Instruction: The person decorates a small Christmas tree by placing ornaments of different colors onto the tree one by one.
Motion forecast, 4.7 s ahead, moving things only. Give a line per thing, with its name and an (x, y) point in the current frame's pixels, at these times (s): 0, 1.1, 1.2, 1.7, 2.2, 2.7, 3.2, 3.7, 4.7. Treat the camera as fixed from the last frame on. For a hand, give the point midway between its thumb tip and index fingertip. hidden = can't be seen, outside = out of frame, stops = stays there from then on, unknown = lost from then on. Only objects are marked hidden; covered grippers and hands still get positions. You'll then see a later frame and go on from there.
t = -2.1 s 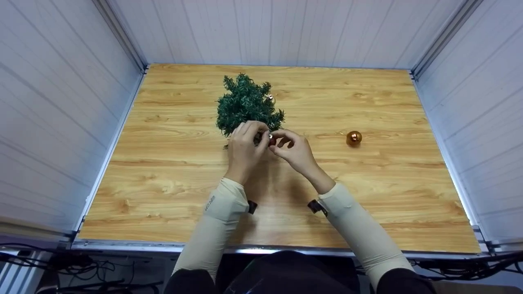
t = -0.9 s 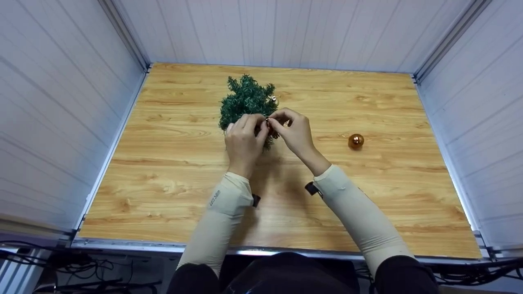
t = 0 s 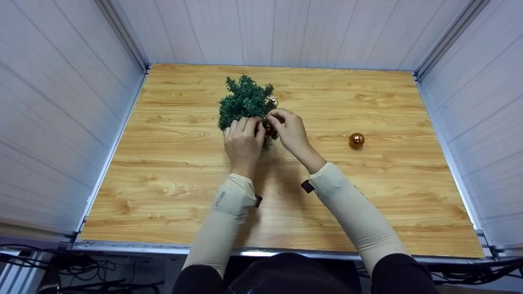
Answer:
left hand: (257, 119) (256, 122) (256, 123) (248, 128) (245, 133) (244, 136) (243, 136) stops
right hand: (265, 115) (277, 123) (281, 124) (307, 129) (336, 129) (349, 135) (353, 137) stops

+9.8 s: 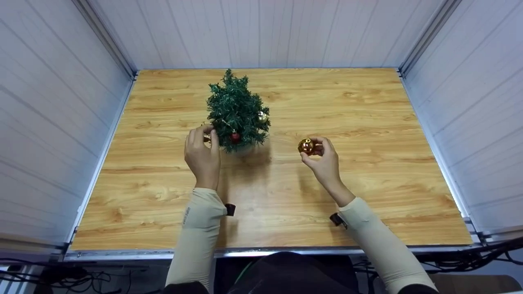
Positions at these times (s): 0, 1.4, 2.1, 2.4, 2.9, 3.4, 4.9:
shiny gold ball ornament: (306, 147) (299, 148) (298, 150) (295, 154) (288, 161) (280, 165) (266, 149)
left hand: (211, 127) (292, 144) (287, 144) (286, 145) (285, 148) (279, 150) (253, 134)
right hand: (303, 144) (294, 146) (293, 149) (290, 152) (283, 159) (279, 153) (261, 131)

